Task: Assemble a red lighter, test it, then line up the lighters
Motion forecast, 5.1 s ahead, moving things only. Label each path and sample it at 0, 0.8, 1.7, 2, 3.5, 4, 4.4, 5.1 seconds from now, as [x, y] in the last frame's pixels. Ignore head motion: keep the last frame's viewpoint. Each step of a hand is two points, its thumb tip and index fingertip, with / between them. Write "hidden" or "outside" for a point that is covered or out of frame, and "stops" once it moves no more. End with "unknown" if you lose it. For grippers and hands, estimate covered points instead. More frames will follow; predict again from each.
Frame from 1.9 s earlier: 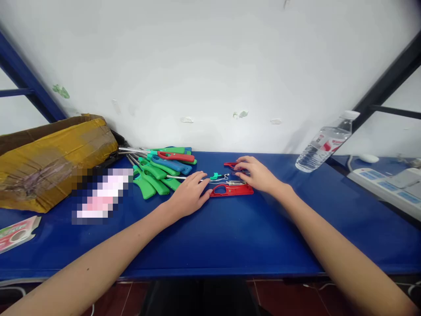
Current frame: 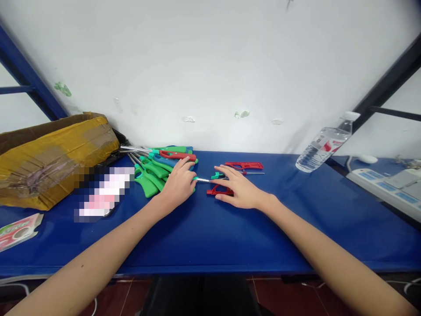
left hand: [195, 179]/[196, 177] [201, 178]/[204, 176] [213, 188]/[208, 178] [207, 182]/[203, 178] [206, 183]/[204, 178] [205, 182]/[204, 173] [206, 183]/[204, 176] [201, 181]/[202, 178]
right hand: [216, 198]/[211, 182] [235, 173]/[230, 166] [241, 174]/[238, 173] [241, 174]/[237, 172] [244, 165]/[241, 163] [244, 164]/[240, 162] [244, 167]/[238, 164] [244, 170]/[238, 169]

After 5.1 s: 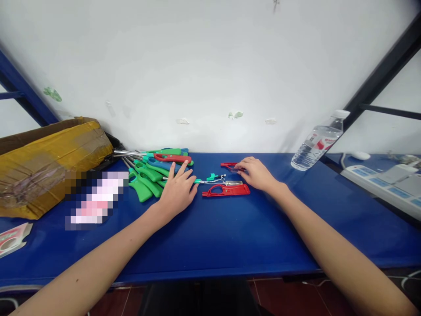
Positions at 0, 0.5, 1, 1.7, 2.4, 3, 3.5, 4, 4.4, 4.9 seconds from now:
left hand: [196, 183]/[198, 180] [196, 184]/[206, 174] [208, 192]/[207, 182] [208, 198]/[214, 190] [206, 192]/[211, 185] [206, 193]/[212, 180] [198, 183]/[203, 179] [194, 183]/[200, 183] [194, 182]/[204, 177] [198, 185]/[207, 180]
right hand: [240, 171]/[234, 170] [234, 173]/[229, 172] [217, 185]/[211, 176] [234, 183]/[230, 183] [232, 178]/[230, 180] [231, 182]/[229, 180] [230, 187]/[227, 182] stops

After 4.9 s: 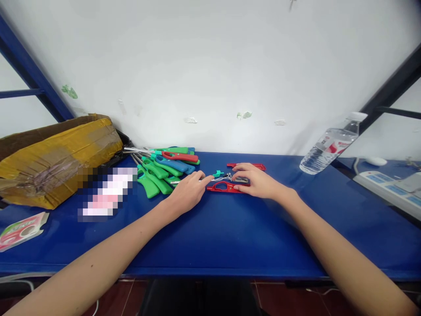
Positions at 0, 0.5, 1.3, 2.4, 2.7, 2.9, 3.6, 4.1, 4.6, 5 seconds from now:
left hand: [204, 184]/[213, 179] [204, 184]/[212, 181] [207, 188]/[216, 184] [215, 195]/[215, 184] [206, 184]/[213, 182] [201, 183]/[211, 181] [208, 182]/[212, 180] [211, 189]/[213, 186] [213, 190]/[214, 188] [214, 191]/[215, 183]
right hand: [236, 187]/[232, 183] [237, 185]/[232, 181] [241, 177]/[237, 180] [238, 179]/[233, 180] [236, 181]/[231, 178] [233, 187]/[229, 177] [231, 186]/[228, 175] [236, 181]/[232, 175] [240, 180]/[237, 177] [241, 188]/[238, 186]

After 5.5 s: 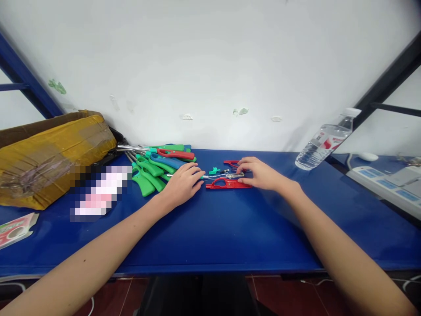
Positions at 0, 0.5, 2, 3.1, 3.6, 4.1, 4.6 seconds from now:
left hand: [202, 181]/[206, 174] [198, 181]/[208, 178] [203, 182]/[216, 179] [216, 199]/[221, 184] [210, 193]/[214, 184] [202, 191]/[200, 189] [204, 180]/[206, 179]

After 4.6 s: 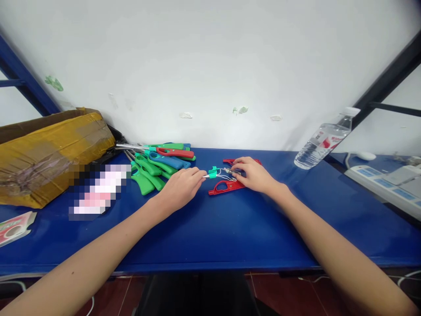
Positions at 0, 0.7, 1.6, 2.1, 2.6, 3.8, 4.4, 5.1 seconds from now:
left hand: [204, 179]/[205, 177] [200, 180]/[203, 178] [200, 179]/[209, 174] [200, 178]/[205, 178] [202, 180]/[210, 174] [205, 182]/[215, 180] [209, 188]/[216, 185] [210, 188]/[214, 185]
right hand: [234, 174]/[230, 173] [230, 184]/[228, 178] [227, 178]/[224, 176] [229, 179]/[226, 177] [237, 175]/[230, 177] [234, 172]/[233, 173] [233, 169]/[227, 168] [235, 180]/[230, 174]

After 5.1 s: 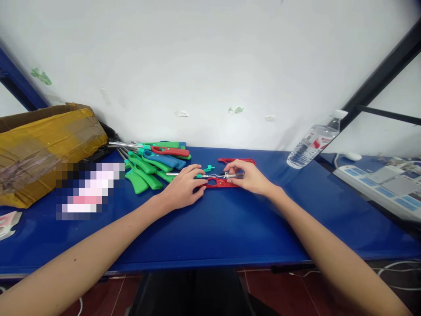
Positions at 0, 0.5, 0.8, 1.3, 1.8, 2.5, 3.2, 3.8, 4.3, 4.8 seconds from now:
red lighter shell half (ribbed inner face): [237, 161] [237, 161] [237, 161] [237, 161] [237, 161] [243, 156] [222, 178] [220, 180] stops
left hand: [205, 187]/[209, 184] [205, 186]/[209, 184] [205, 187]/[210, 185] [205, 191]/[212, 190] [209, 191]/[213, 179] [210, 191]/[209, 177] [206, 185]/[208, 177] [211, 196]/[214, 181] stops
right hand: [229, 179]/[225, 173] [231, 175]/[222, 173] [233, 172]/[226, 170] [231, 174]/[225, 172] [248, 161]/[243, 157] [246, 160]/[245, 154] [225, 181]/[221, 176] [235, 176]/[233, 175] [232, 171]/[226, 171] [226, 175]/[221, 173]

